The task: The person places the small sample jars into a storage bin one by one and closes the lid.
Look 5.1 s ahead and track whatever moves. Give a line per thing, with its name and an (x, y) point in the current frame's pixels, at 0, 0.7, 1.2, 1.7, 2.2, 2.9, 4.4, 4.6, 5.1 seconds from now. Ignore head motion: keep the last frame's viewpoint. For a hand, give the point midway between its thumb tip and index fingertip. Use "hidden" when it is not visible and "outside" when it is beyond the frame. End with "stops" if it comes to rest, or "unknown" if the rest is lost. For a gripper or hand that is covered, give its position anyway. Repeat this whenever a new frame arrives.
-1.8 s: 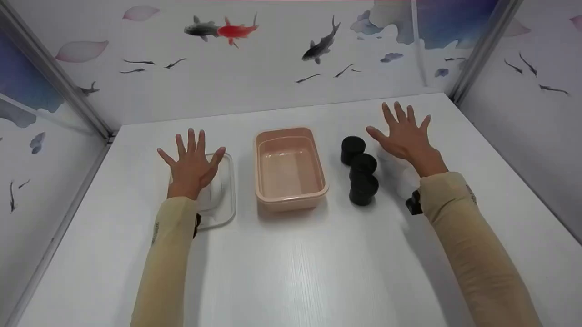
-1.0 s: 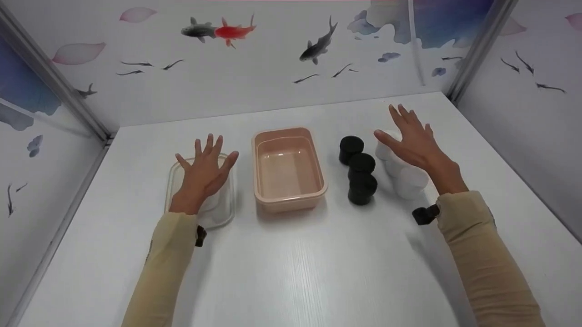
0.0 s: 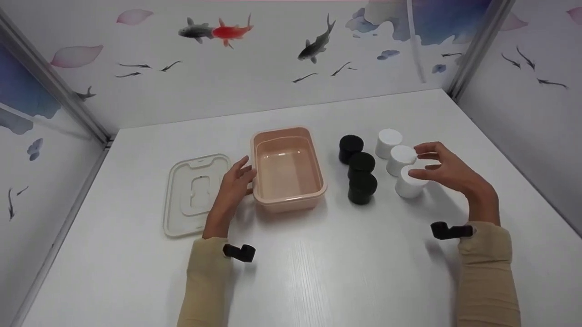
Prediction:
white sample jar: (410, 182) (411, 182) (411, 171) (398, 161) (377, 153) (339, 138) (275, 136) (271, 139) (270, 145)
right hand: (416, 162) (413, 178) (412, 167) (399, 157) (379, 148) (342, 134) (278, 134) (274, 137) (275, 144)

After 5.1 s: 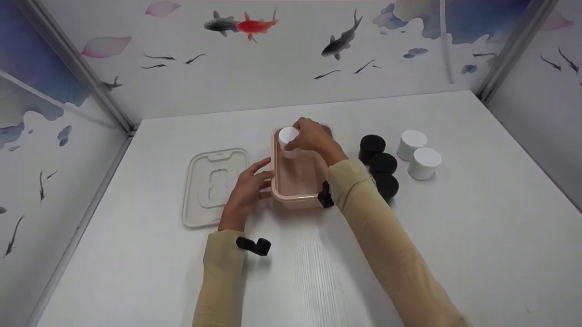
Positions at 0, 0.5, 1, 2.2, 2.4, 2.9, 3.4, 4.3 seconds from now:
right hand: (294, 140) (294, 147) (291, 146) (323, 121) (338, 122) (386, 129) (418, 138) (429, 156)

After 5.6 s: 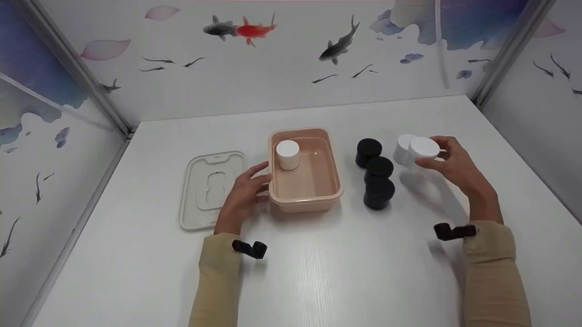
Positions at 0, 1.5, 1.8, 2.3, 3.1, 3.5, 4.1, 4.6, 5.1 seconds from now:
white sample jar: (421, 153) (359, 131) (341, 129) (315, 133) (291, 160) (290, 167) (288, 174) stops
right hand: (425, 151) (361, 129) (343, 129) (319, 132) (291, 161) (291, 165) (287, 164) (292, 163) (317, 150)

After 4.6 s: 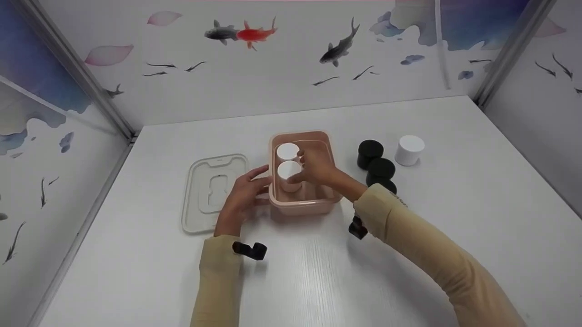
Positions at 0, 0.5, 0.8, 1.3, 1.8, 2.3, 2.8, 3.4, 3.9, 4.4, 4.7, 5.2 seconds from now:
white sample jar: (409, 150) (409, 150) (409, 150) (409, 150) (409, 150) (409, 150) (410, 150) (409, 149) (404, 136) (392, 130) (377, 136) (350, 140)
right hand: (294, 165) (318, 152) (340, 140) (383, 133) (412, 130) (421, 135) (416, 145) (414, 145) (409, 132) (394, 127) (380, 133) (354, 138)

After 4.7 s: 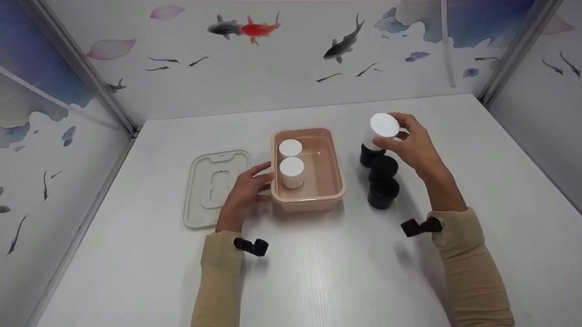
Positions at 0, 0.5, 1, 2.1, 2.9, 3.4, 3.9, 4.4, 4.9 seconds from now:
white sample jar: (381, 132) (354, 136) (328, 148) (294, 180) (293, 185) stops
right hand: (384, 130) (357, 135) (331, 147) (296, 180) (296, 187) (307, 179) (336, 166) (364, 172) (382, 177)

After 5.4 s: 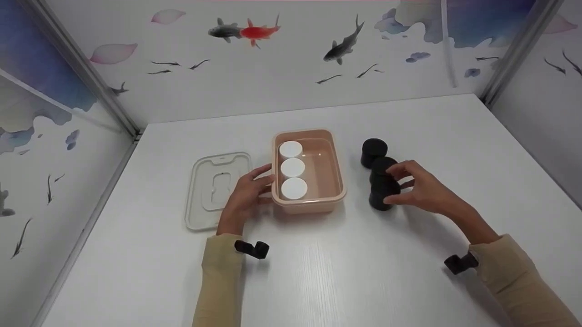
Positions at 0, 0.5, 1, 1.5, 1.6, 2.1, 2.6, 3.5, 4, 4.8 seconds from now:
black sample jar: (384, 193) (384, 194) (380, 195) (372, 179) (368, 174) (349, 156) (331, 144) (316, 139) (310, 143) (309, 150)
right hand: (388, 187) (388, 191) (384, 191) (377, 175) (374, 170) (352, 152) (334, 140) (320, 134) (315, 137) (315, 149)

